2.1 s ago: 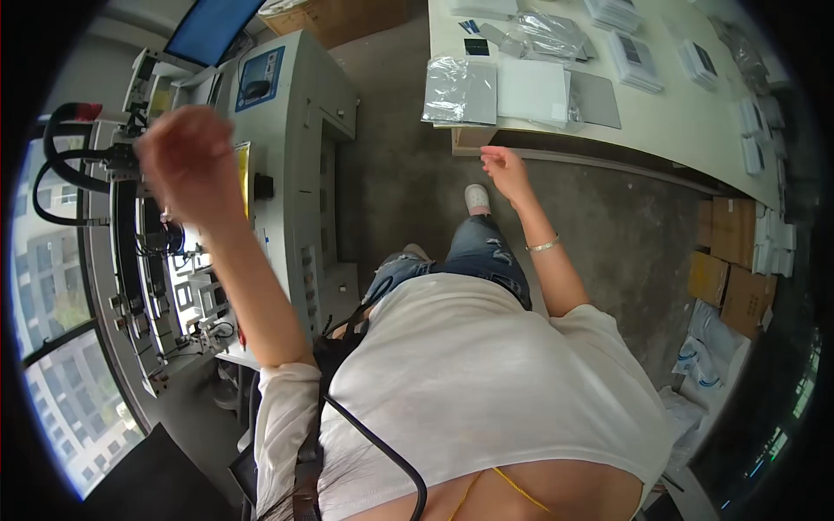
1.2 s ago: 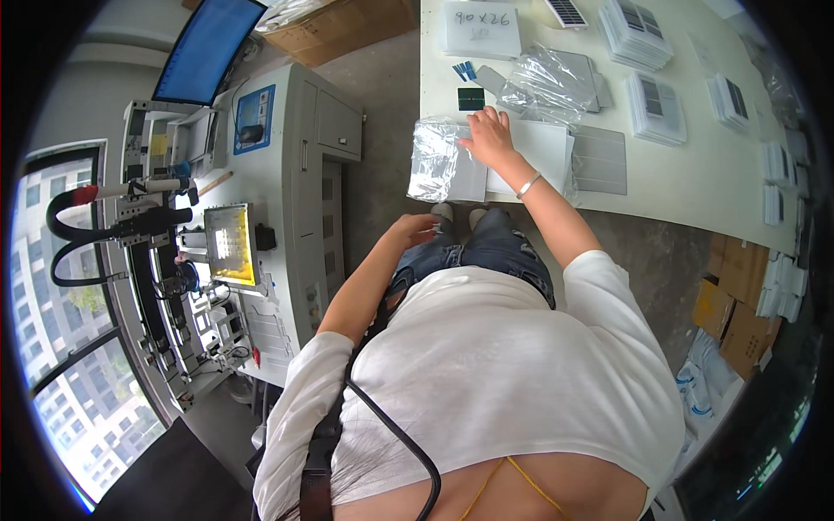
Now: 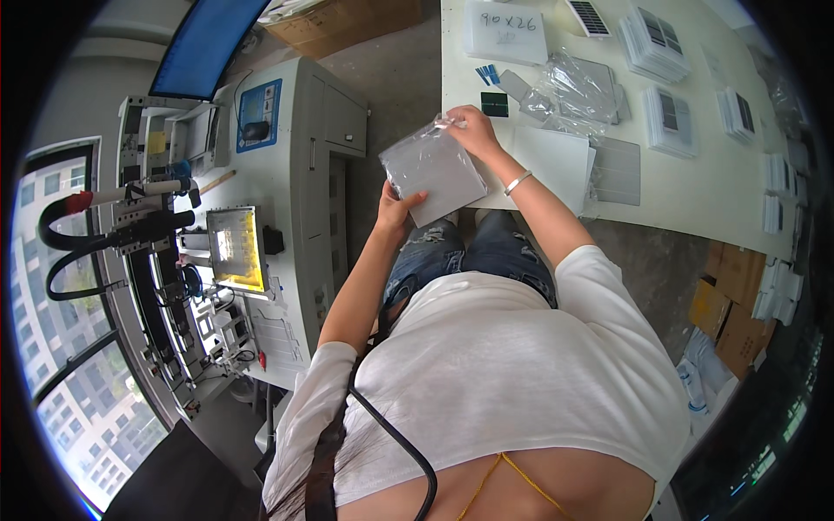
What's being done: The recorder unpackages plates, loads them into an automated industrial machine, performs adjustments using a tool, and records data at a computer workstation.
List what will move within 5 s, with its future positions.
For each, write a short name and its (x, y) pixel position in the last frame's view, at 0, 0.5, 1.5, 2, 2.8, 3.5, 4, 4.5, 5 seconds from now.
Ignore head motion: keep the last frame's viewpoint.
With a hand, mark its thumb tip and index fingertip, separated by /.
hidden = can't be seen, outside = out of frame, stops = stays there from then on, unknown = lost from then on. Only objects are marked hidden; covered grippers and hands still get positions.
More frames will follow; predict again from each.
stack of gray striped plates: (434, 173) (463, 211) (499, 235) (486, 249) (475, 234) (418, 195) (442, 203) (479, 212) (493, 218)
clear plastic wrapper: (431, 167) (445, 190) (466, 221) (459, 246) (463, 249) (468, 248) (615, 104) (594, 98) (594, 98)
white foam sheet: (434, 172) (462, 209) (487, 230) (473, 246) (462, 231) (404, 194) (429, 201) (467, 208) (482, 208)
left hand: (428, 196)/(412, 175) (436, 232)/(423, 195) (452, 267)/(443, 240) (418, 236)/(409, 176) (433, 238)/(428, 216) (366, 211)/(379, 196) (391, 206)/(398, 196) (437, 207)/(440, 201) (433, 210)/(449, 212)
right hand: (442, 126)/(450, 121) (481, 177)/(467, 171) (510, 222)/(502, 187) (492, 261)/(487, 233) (499, 276)/(489, 241) (514, 248)/(500, 233) (639, 111)/(667, 108) (497, 211)/(500, 179) (517, 204)/(519, 168)

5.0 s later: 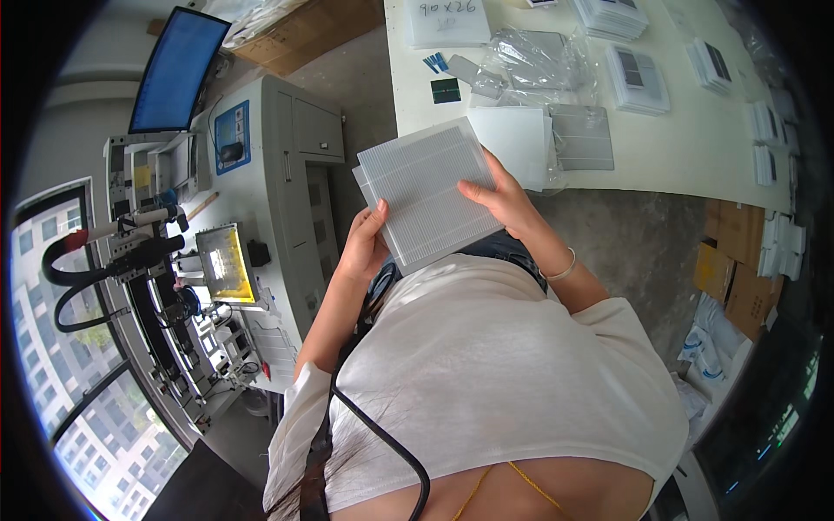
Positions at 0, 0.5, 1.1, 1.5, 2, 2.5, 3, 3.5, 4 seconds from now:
stack of gray striped plates: (427, 198) (403, 204) (403, 212) (443, 219) (464, 207) (489, 190) (544, 206) (568, 219) (538, 197)
white foam sheet: (431, 191) (534, 122) (505, 143) (517, 135) (517, 135) (517, 135) (517, 135) hidden hidden
white foam sheet: hidden hidden hidden hidden hidden (460, 165) (491, 138) (498, 141) (506, 124)
left hand: (381, 201)/(404, 201) (361, 208)/(378, 203) (357, 198)/(373, 201) (419, 184)/(427, 199) (435, 132)/(459, 177) (510, 174)/(500, 162) (463, 115)/(464, 107) (478, 127)/(464, 120) (492, 120)/(507, 143)
right hand: (463, 183)/(466, 147) (557, 133)/(564, 127) (509, 128)/(523, 108) (436, 161)/(427, 174) (479, 168)/(455, 174) (518, 158)/(488, 153) (565, 186)/(544, 177) (592, 206)/(572, 194) (573, 183)/(554, 173)

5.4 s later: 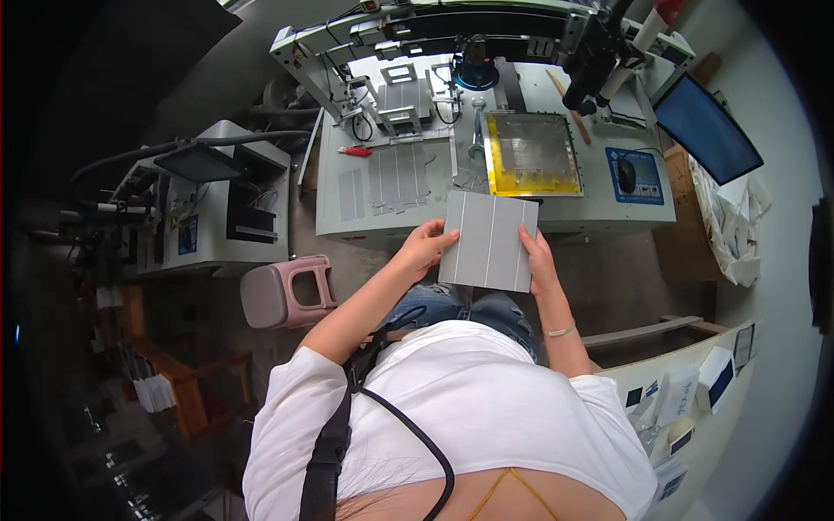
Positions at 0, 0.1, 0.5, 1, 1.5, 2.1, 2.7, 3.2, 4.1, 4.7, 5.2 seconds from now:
stack of gray striped plates: (489, 241) (474, 226) (412, 203) (399, 206) (389, 170) (391, 154) (407, 120) (413, 114) (416, 125) (418, 138) (416, 137)
left hand: (461, 233)/(460, 228) (442, 219)/(440, 213) (384, 209)/(382, 213) (372, 220)/(378, 220) (359, 174)/(363, 176) (359, 155)/(362, 156) (377, 120)/(376, 124) (385, 105)/(386, 107) (389, 106)/(388, 110) (397, 115)/(394, 121) (398, 121)/(394, 124)
right hand: (523, 229)/(515, 222) (504, 207)/(497, 202) (417, 172)/(418, 171) (412, 173)/(400, 175) (407, 142)/(399, 143) (416, 135)/(418, 130) (430, 106)/(432, 105) (436, 103)/(439, 104) (435, 110)/(447, 100) (434, 99)/(444, 85) (432, 103)/(438, 85)

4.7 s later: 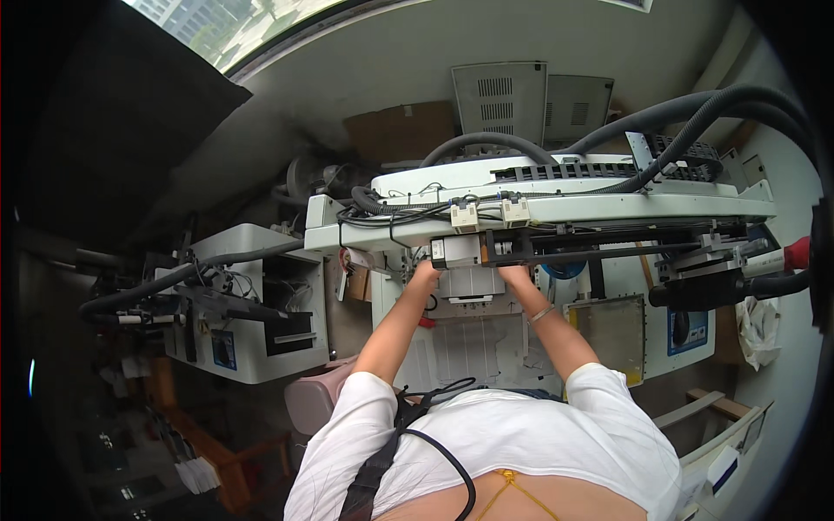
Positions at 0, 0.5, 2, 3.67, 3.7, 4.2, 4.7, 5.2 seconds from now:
crumpled clear plastic bag: hidden hidden hidden (648, 520) (648, 520) (648, 520) outside outside
left hand: (445, 248)/(439, 248) (447, 256)/(440, 254) (477, 406)/(476, 393) (505, 480)/(508, 470) (518, 487)/(520, 477) outside/(580, 516) (600, 520)/(590, 517) outside
right hand: (494, 249)/(503, 227) (489, 247)/(496, 222) (628, 393)/(626, 389) outside outside outside outside outside

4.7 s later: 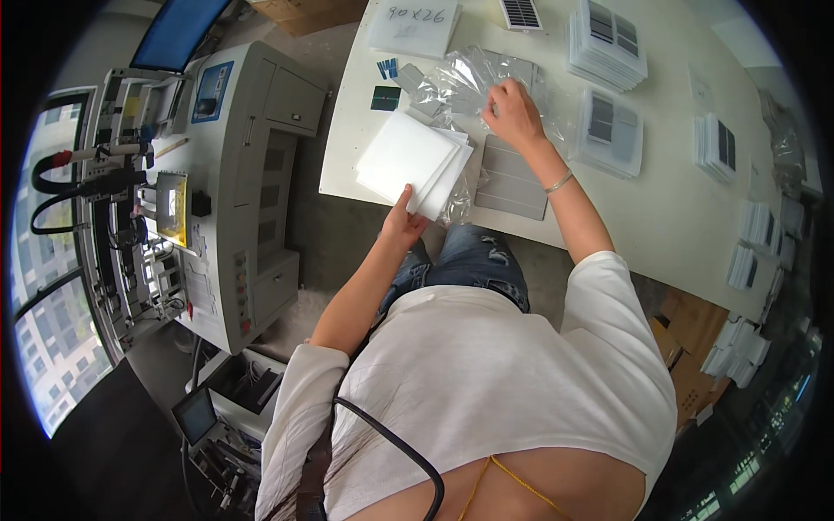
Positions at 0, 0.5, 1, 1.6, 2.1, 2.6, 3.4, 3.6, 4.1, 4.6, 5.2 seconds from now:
clear plastic wrapper: (493, 89) (600, 141) (422, 207) (354, 399) (373, 455) (380, 500) (391, 518) outside outside (519, 519) (572, 509)
white foam sheet: (404, 159) (387, 154) (297, 222) (350, 457) (422, 492) outside (415, 517) (410, 520) outside hidden hidden
stack of white foam sheets: (418, 168) (401, 164) (321, 230) (347, 456) (422, 492) outside (416, 517) (411, 519) outside hidden hidden
crumpled clear plastic bag: (460, 85) (541, 168) (429, 257) (375, 394) hidden hidden hidden hidden hidden hidden hidden
flat clear plastic bag: (456, 198) (434, 207) (373, 176) hidden hidden hidden hidden hidden hidden hidden hidden
left hand: (409, 185)/(419, 197) (376, 192)/(392, 188) (322, 273)/(332, 255) (378, 446)/(367, 437) (443, 483)/(441, 478) (431, 508)/(440, 505) (424, 512)/(425, 509) (418, 513)/(421, 509) outside outside (513, 518)/(512, 515)
right hand: (492, 108)/(498, 104) (587, 114)/(572, 100) (403, 197)/(394, 197) (329, 414)/(324, 414) (399, 467)/(402, 464) (413, 515)/(408, 509) outside outside outside outside (575, 494)/(580, 494)

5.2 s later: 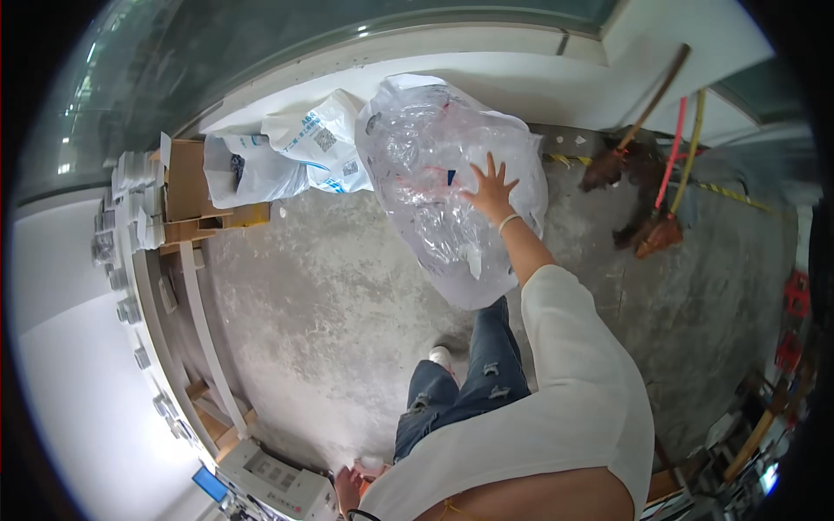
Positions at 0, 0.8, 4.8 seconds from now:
left hand: (348, 468)/(349, 463) (386, 378)/(389, 372) (768, 416)/(768, 410)
right hand: (464, 198)/(471, 169) (479, 188)/(471, 165) (701, 467)/(699, 467)

